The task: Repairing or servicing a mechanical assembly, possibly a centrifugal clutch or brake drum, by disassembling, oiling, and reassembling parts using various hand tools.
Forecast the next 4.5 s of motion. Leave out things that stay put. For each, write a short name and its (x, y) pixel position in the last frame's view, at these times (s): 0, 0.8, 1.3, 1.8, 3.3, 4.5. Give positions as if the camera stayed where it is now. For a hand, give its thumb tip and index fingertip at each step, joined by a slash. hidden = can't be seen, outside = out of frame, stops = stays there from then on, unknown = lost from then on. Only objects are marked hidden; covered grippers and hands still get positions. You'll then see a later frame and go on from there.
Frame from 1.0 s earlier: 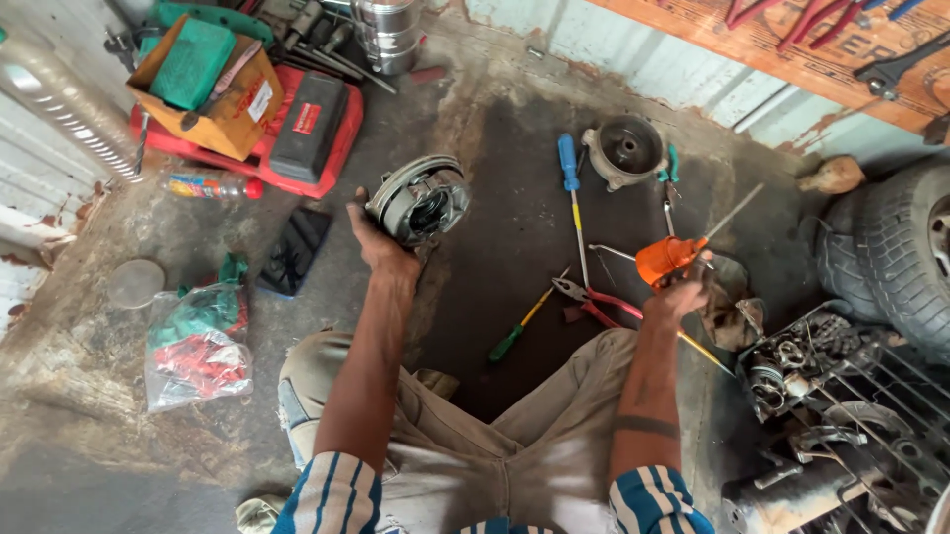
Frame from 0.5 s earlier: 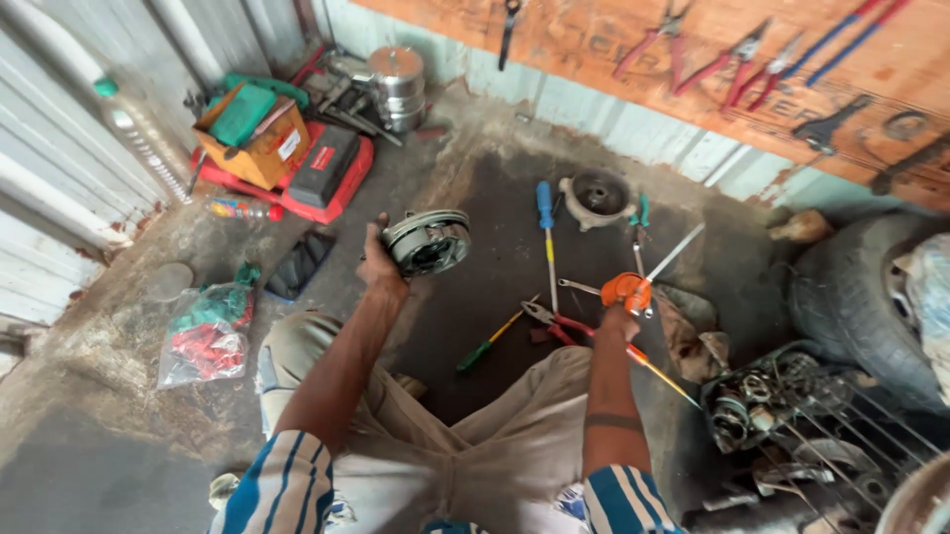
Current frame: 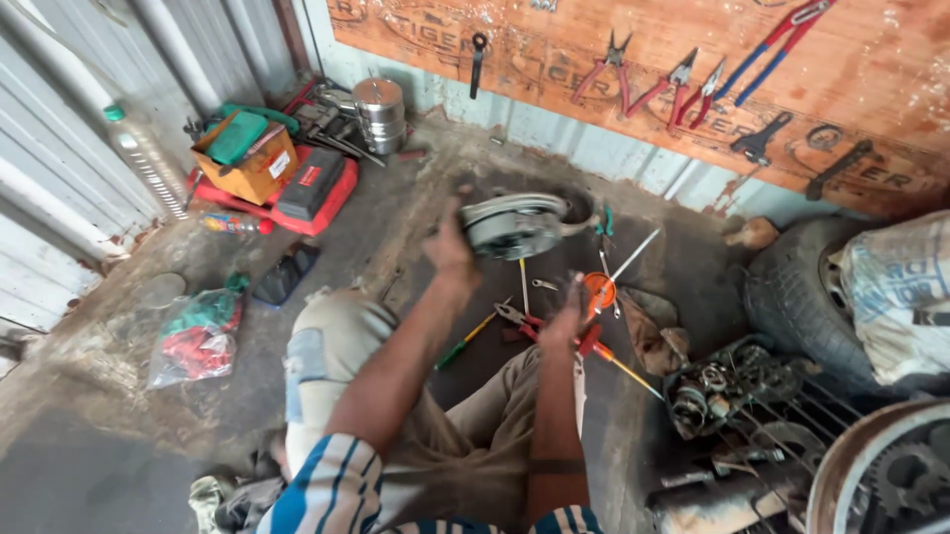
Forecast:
round metal brake plate assembly: (514, 227) (407, 245) (412, 245) (453, 285) stops
orange oil can with long spout: (595, 292) (569, 283) (559, 294) (569, 282) stops
left hand: (455, 193)/(465, 197) (363, 214)/(377, 219) (362, 213)/(376, 224) (429, 239)/(421, 263) (422, 246)/(421, 263) (444, 309)/(454, 246)
right hand: (581, 279)/(575, 276) (569, 302)/(583, 304) (557, 281)/(583, 282) (510, 272)/(457, 262) (503, 267)/(456, 271) (492, 268)/(452, 290)

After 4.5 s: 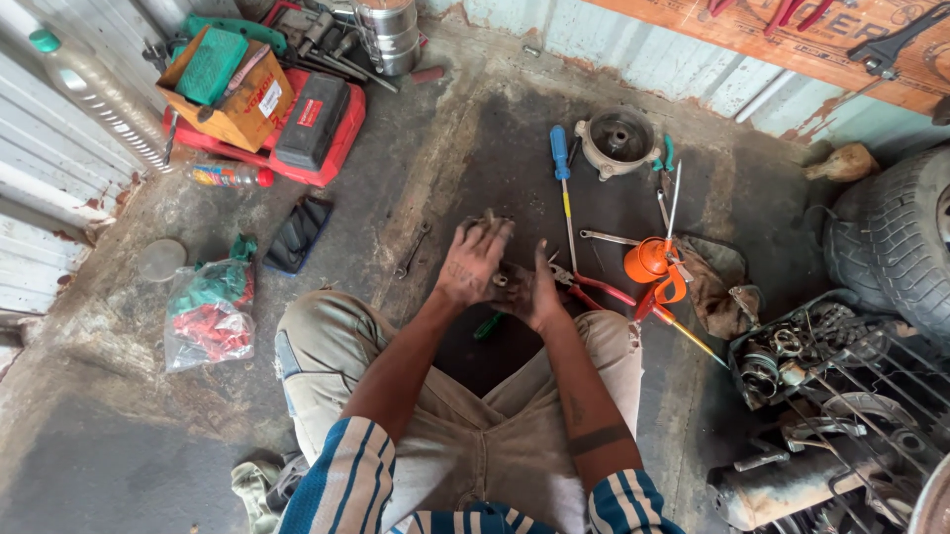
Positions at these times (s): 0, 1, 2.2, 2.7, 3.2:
round metal brake plate assembly: (499, 267) (519, 226) (511, 240) (504, 236) (494, 229)
left hand: (496, 291)/(506, 220) (514, 270)/(494, 222) (517, 278)/(485, 279) (490, 268)/(476, 258) (456, 249)/(440, 250)
right hand: (550, 242)/(500, 264) (550, 264)/(515, 240) (502, 251)/(512, 246) (509, 242)/(524, 244) (518, 256)/(528, 237)

